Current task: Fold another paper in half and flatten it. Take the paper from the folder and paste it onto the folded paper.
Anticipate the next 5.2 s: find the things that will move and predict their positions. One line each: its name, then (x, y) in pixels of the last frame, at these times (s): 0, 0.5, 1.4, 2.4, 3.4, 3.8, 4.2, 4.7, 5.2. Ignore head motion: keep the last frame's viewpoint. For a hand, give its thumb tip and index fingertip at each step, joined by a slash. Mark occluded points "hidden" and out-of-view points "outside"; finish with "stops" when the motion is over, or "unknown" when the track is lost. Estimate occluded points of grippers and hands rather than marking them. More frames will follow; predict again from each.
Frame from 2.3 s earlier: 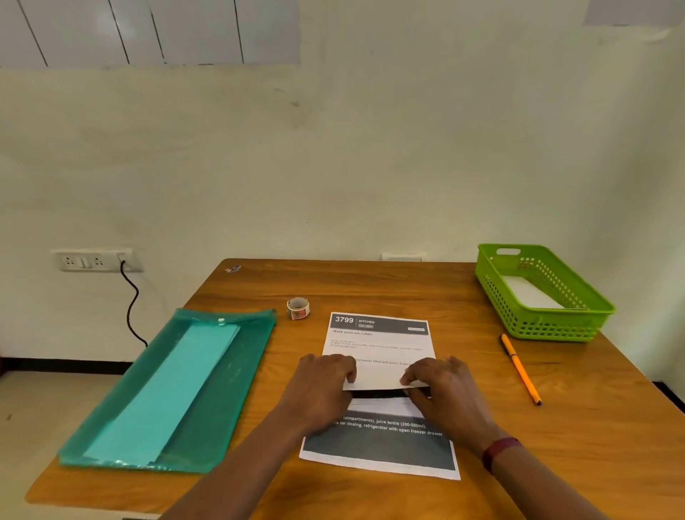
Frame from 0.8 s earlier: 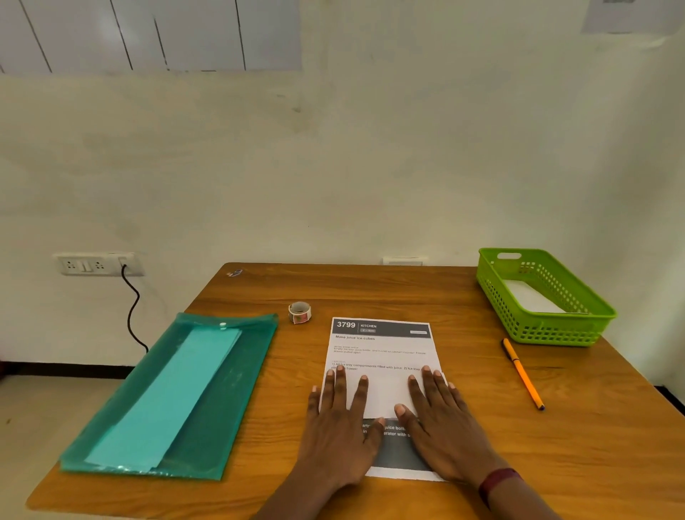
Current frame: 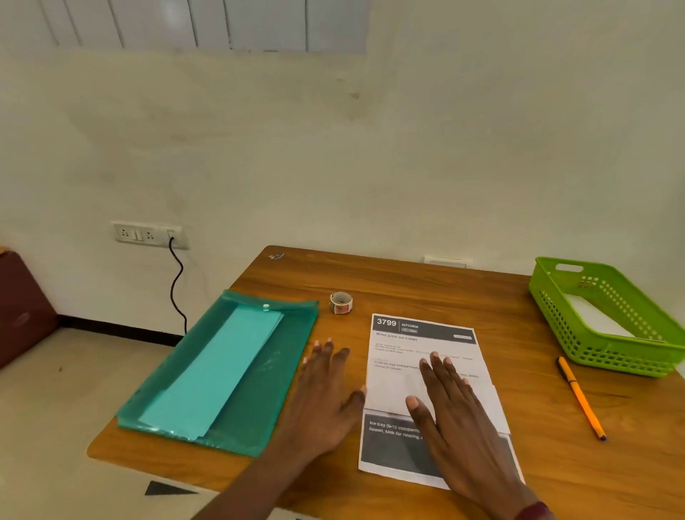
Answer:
white envelope: (222, 368) (222, 368) (222, 368) (229, 355) (213, 299) (204, 268) (203, 276) (278, 323) (374, 354)
green plastic folder: (227, 370) (227, 370) (240, 359) (243, 373) (244, 373) (243, 377) (238, 378) (223, 362) (223, 362)
left hand: (366, 382)/(348, 340) (212, 347)/(200, 337) (183, 340)/(173, 336) (181, 345)/(172, 339) (180, 360)/(176, 345) (183, 357)/(176, 345) (186, 328)/(174, 311) (333, 349)/(305, 278) (409, 384)/(406, 311)
right hand: (417, 409)/(426, 353) (268, 380)/(275, 351) (272, 296)/(269, 304) (275, 296)/(267, 300) (270, 244)/(257, 234) (269, 224)/(262, 214) (286, 236)/(280, 230) (367, 316)/(371, 310) (437, 355)/(441, 350)

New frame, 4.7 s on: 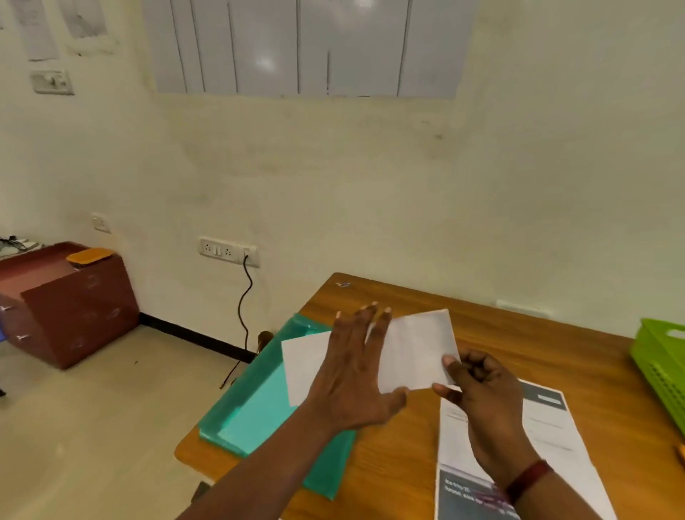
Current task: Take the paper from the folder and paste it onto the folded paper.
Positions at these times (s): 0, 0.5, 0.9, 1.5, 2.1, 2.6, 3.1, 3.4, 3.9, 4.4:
folded white paper: (482, 456) (482, 456) (482, 456) (482, 456) (482, 456) (482, 456) (482, 456) (482, 456) (482, 456) (495, 468)
white envelope: (372, 359) (461, 406) (486, 403) (484, 405) (522, 397) (507, 402) (510, 407) (508, 405) (476, 385) (426, 369)
left hand: (418, 393)/(394, 315) (494, 446)/(496, 363) (506, 438)/(507, 365) (500, 428)/(508, 390) (537, 458)/(546, 363) (513, 450)/(543, 369) (490, 450)/(512, 367) (478, 446)/(497, 361) (455, 418)/(471, 345) (408, 396)/(432, 337)
right hand: (454, 363)/(458, 357) (530, 420)/(533, 414) (536, 432)/(545, 389) (561, 425)/(553, 412) (579, 419)/(573, 416) (562, 427)/(561, 415) (577, 426)/(577, 413) (576, 428)/(580, 411) (572, 421)/(578, 408) (532, 482)/(525, 424)

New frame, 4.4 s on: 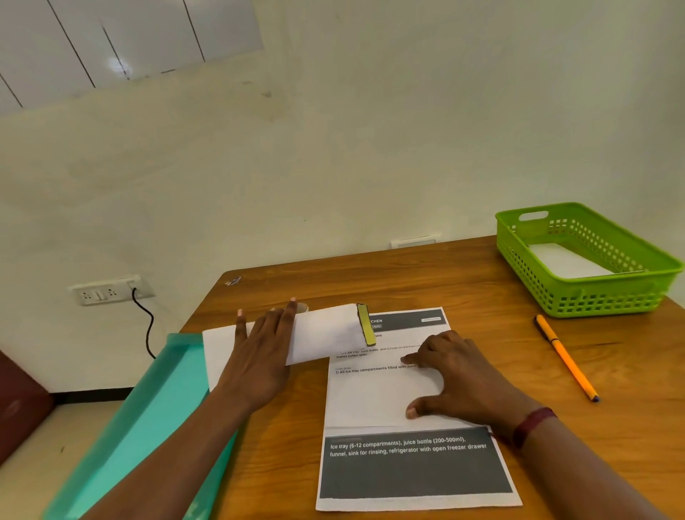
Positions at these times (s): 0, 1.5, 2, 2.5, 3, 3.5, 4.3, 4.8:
folded white paper: (402, 402) (427, 358) (427, 363) (425, 335) (415, 309) (413, 309) hidden hidden
white envelope: (287, 342) (282, 351) (299, 356) (323, 344) (312, 338) (319, 341) (348, 332) (357, 325)
left hand: (293, 373)/(294, 306) (294, 385)/(295, 312) (315, 387)/(319, 313) (352, 375)/(334, 300) (352, 365)/(322, 291) (365, 363)/(324, 288) (396, 354)/(351, 274) (409, 339)/(347, 269)
right hand: (405, 408)/(401, 353) (441, 333)/(436, 328) (434, 337)/(429, 332) (468, 303)/(470, 283) (474, 302)/(481, 292) (470, 305)/(479, 295) (438, 308)/(417, 316) (422, 306)/(432, 268)

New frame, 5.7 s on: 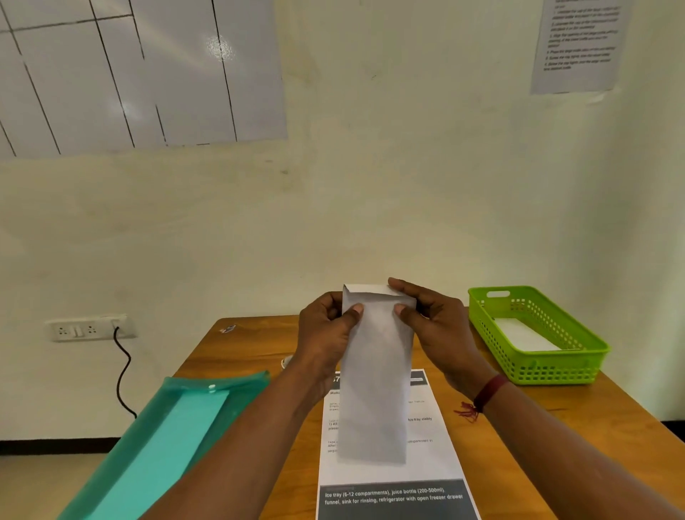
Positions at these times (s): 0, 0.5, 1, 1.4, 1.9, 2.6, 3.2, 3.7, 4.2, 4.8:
white envelope: (376, 373) (385, 378) (388, 380) (379, 365) (369, 384) (388, 435) (387, 434) (382, 435) stops
small roll of stamp stickers: (288, 363) (288, 363) (288, 363) (288, 363) (288, 363) (288, 363) (288, 363) (288, 363) (296, 364) (344, 381)
left hand: (361, 307)/(360, 301) (368, 292)/(371, 297) (360, 298)/(360, 299) (333, 301)/(336, 299) (307, 379)/(317, 372) (328, 408)/(320, 391) (363, 435)/(351, 399) (366, 436)/(352, 400) (301, 372)/(296, 356) (351, 388)/(351, 384)
right hand: (398, 306)/(393, 281) (389, 291)/(396, 276) (413, 298)/(409, 272) (399, 383)/(400, 367) (423, 407)/(402, 386) (392, 448)/(388, 416) (376, 443)/(382, 402) (396, 444)/(406, 399) (406, 429)/(415, 417) (411, 428)/(417, 422)

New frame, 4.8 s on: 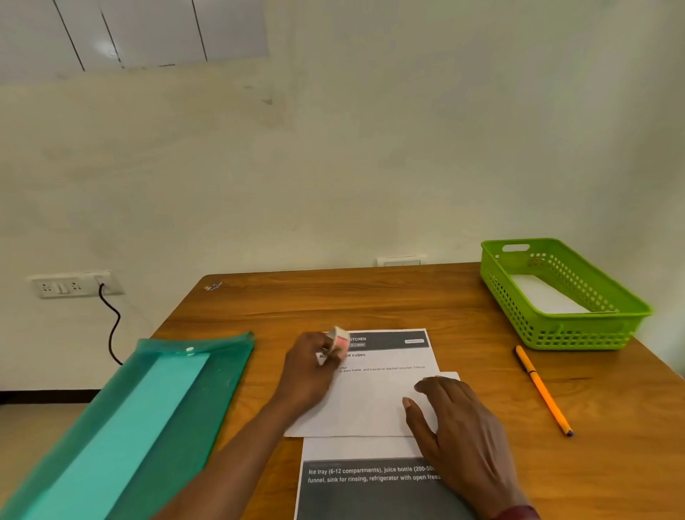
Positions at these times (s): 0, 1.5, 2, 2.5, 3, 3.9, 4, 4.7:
small roll of stamp stickers: (335, 345) (399, 397) (401, 399) (398, 396) (401, 398) (405, 396) stops
left hand: (342, 353)/(343, 348) (408, 410)/(406, 395) (410, 412)/(408, 398) (407, 406)/(406, 393) (411, 409)/(410, 397) (410, 405)/(407, 396) (408, 402)/(406, 397) (393, 391)/(399, 403)
right hand: (409, 402)/(417, 393) (418, 402)/(420, 396) (425, 402)/(422, 401) (418, 401)/(420, 393) (418, 403)/(418, 399) (420, 399)/(423, 391) stops

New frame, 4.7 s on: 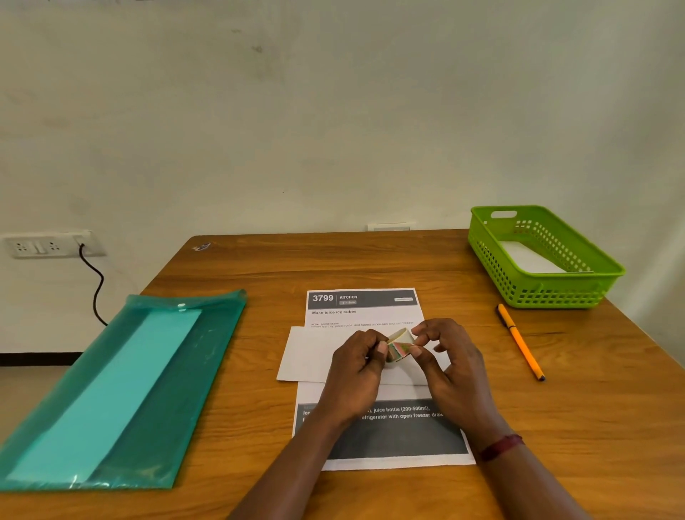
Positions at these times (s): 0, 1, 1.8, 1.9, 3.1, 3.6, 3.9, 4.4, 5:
small roll of stamp stickers: (398, 344) (317, 290) (275, 291) stops
small pink stamp sticker: (405, 348) (423, 335) (446, 330) (456, 331) (436, 334) stops
left hand: (382, 342)/(388, 353) (307, 295)/(310, 290) (356, 328)/(360, 316) (398, 346)/(399, 338) (437, 362)/(435, 334) (438, 365)/(436, 335) (436, 363)/(435, 338) (432, 365)/(438, 345) (319, 338)/(305, 312)
right hand: (411, 347)/(417, 340) (430, 336)/(435, 328) (461, 326)/(457, 321) (470, 325)/(463, 321) (446, 327)/(440, 322) (445, 324)/(439, 321) (459, 339)/(446, 339) (461, 351)/(449, 355) (363, 397)/(350, 391)

